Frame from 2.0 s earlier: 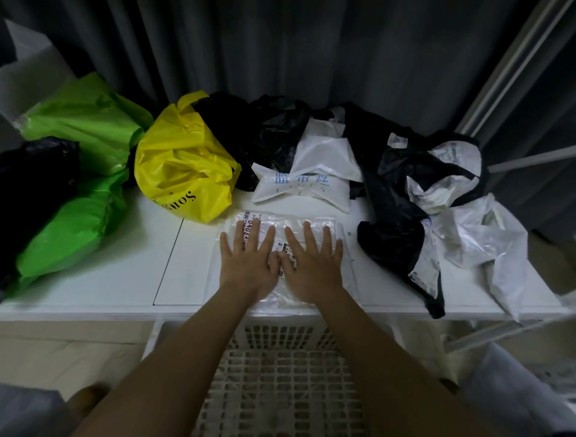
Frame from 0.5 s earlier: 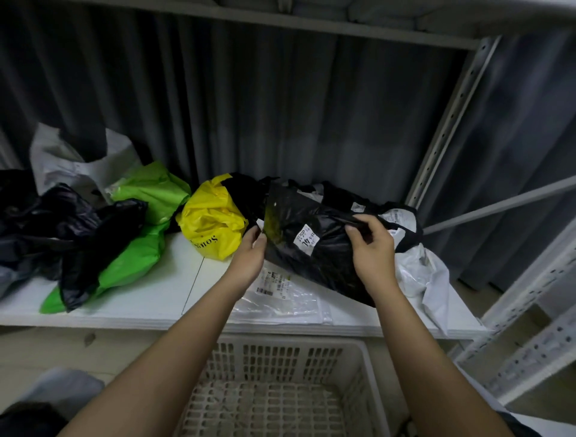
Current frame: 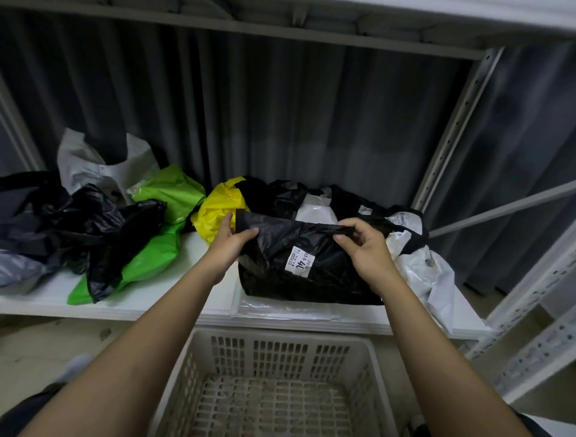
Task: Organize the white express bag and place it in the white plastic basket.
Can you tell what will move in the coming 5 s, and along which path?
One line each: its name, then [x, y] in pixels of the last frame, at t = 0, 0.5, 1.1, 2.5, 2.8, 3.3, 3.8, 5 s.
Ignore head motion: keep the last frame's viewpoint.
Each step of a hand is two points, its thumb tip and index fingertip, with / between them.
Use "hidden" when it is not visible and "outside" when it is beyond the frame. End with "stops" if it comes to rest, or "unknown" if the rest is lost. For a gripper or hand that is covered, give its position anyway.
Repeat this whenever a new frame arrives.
black express bag with label: [306, 259] [294, 258] [290, 274] [286, 280] stops
left hand: [257, 228]/[238, 210] [249, 279]/[257, 265] [274, 254]/[267, 242] [290, 271]/[285, 252] [289, 272]/[284, 254] [290, 274]/[284, 256] [286, 271]/[280, 253] [280, 285]/[266, 266]
right hand: [334, 235]/[332, 228] [340, 283]/[333, 275] [319, 257]/[323, 247] [298, 269]/[300, 256] [300, 272]/[301, 259] [298, 274]/[300, 261] [293, 270]/[297, 256] [292, 286]/[294, 274]

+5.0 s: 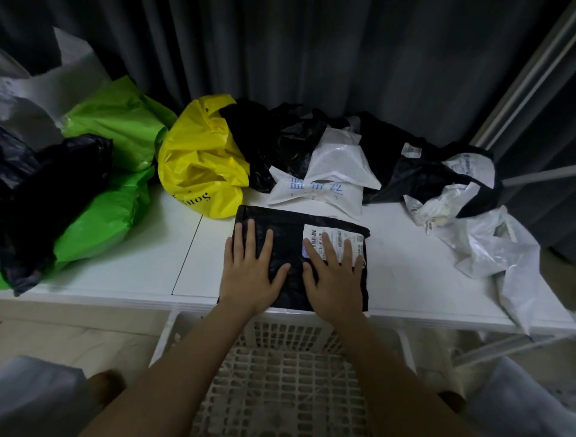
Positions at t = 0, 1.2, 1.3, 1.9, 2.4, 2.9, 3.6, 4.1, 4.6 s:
long white express bag: [521, 275] [521, 275] [521, 275] [521, 275] [521, 275] [521, 275] [521, 275] [560, 263] [546, 211]
left hand: [287, 262]/[267, 233] [284, 247]/[276, 220] [284, 246]/[276, 218] [284, 266]/[277, 234] [286, 265]/[277, 233] [318, 262]/[319, 254] [441, 271]/[440, 259] [443, 274]/[443, 263] [432, 254]/[430, 235]
right hand: [304, 263]/[307, 243] [293, 249]/[302, 222] [290, 263]/[295, 235] [292, 271]/[299, 246] [298, 277]/[309, 251] [377, 275]/[366, 261] [472, 296]/[526, 264] [543, 300]/[561, 282] [556, 250]/[572, 219]

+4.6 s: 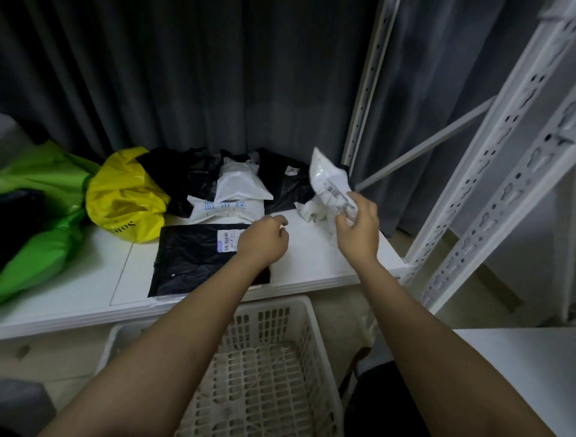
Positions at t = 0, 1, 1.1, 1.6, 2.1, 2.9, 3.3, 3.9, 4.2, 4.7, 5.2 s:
long white express bag: [333, 191] [211, 247] [211, 249] [208, 251] [206, 257] stops
left hand: [282, 227]/[285, 217] [170, 230]/[151, 223] [168, 234]/[151, 228] [192, 237]/[189, 231] [195, 239]/[191, 227] [200, 247]/[190, 228] [201, 248]/[190, 229] [204, 248]/[193, 233] [204, 249]/[198, 239] [205, 250]/[196, 230] [212, 252]/[208, 239]
right hand: [342, 211]/[348, 194] [245, 233]/[245, 228] [242, 234]/[245, 224] [216, 239]/[224, 233] [211, 241]/[214, 229] [209, 246]/[215, 230] [206, 246]/[213, 233] [208, 247]/[214, 235] [209, 249]/[212, 232] [213, 254]/[215, 237] [227, 255]/[220, 242]

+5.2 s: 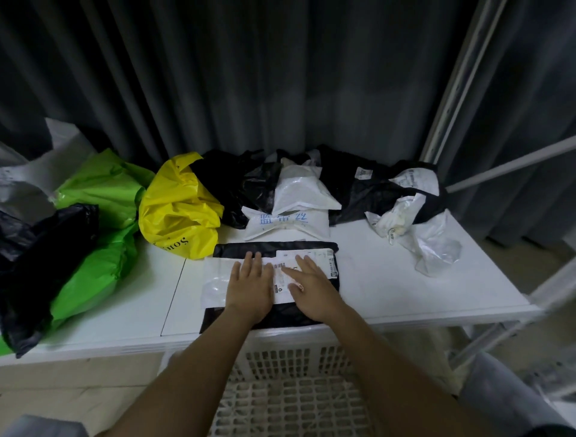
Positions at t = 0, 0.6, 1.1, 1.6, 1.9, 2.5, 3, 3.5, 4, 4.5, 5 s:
small white express bag marked 3002: [434, 244] [434, 244] [442, 232] [313, 223] [263, 244] [251, 244] [255, 264] [253, 266] [246, 274] [248, 270] [266, 276]
left hand: [273, 278]/[268, 258] [354, 262]/[358, 235] [370, 259]/[369, 234] [290, 203]/[266, 183] [239, 223]/[240, 217] [227, 237]/[223, 237] [228, 278]/[228, 272] [225, 290]/[235, 245] [224, 292]/[231, 253] [235, 293]/[232, 248] [259, 263]/[260, 243]
right hand: [290, 281]/[281, 263] [411, 257]/[442, 229] [441, 259]/[448, 244] [340, 264]/[328, 232] [275, 277]/[280, 244] [290, 263]/[272, 240] [293, 286]/[283, 274] [259, 248]/[269, 232] [256, 286]/[242, 234] [280, 278]/[247, 238] [274, 288]/[267, 250]

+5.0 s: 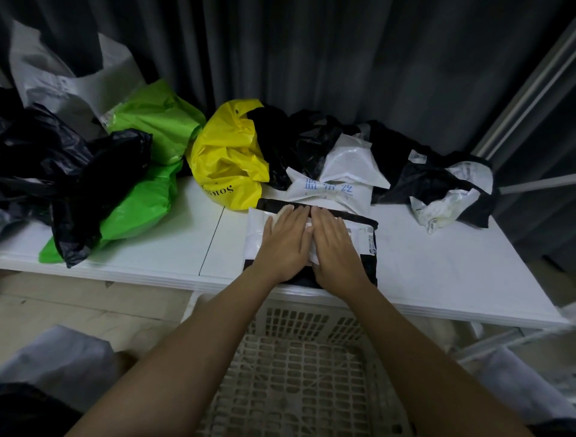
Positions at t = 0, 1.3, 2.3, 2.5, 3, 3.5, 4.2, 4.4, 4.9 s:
small white express bag marked 3002: [311, 240] [314, 239] [322, 245] [327, 242] [314, 234] stops
left hand: [308, 225]/[308, 206] [309, 233]/[302, 210] [308, 234]/[298, 215] [313, 233]/[300, 208] [303, 237]/[295, 216] stops
right hand: [314, 253]/[315, 214] [313, 245]/[318, 221] [341, 211]/[340, 215] [351, 208]/[349, 210] [313, 235]/[316, 216] [312, 237]/[315, 218] [311, 238]/[319, 219] [311, 240]/[317, 224] [312, 241]/[320, 219]

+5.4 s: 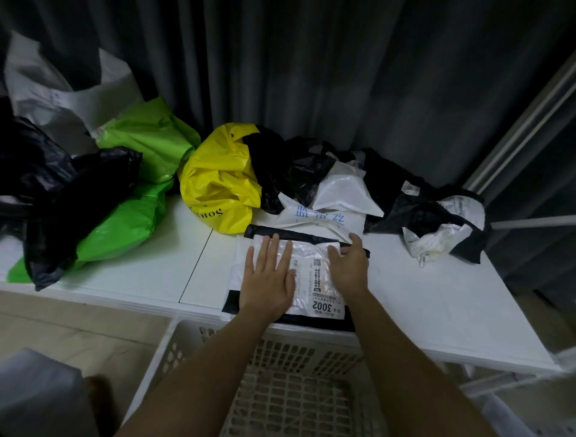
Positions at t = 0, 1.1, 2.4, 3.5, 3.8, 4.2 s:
flat translucent white express bag: hidden hidden [293, 361] [364, 391] [361, 398] hidden
black express bag with label: [301, 321] [301, 321] [319, 339] outside outside outside
long white express bag: [239, 264] [239, 264] [272, 270] [305, 369] [309, 368] [313, 380]
small white express bag marked 3002: [306, 278] [306, 278] [324, 322] outside outside outside
left hand: [290, 271]/[284, 246] [290, 269]/[286, 242] [292, 295]/[263, 277] [291, 402]/[255, 340] [288, 420]/[256, 386] [289, 428]/[290, 423]
right hand: [330, 247]/[347, 234] [299, 275]/[301, 251] [348, 308]/[401, 287] outside/[327, 436] outside outside

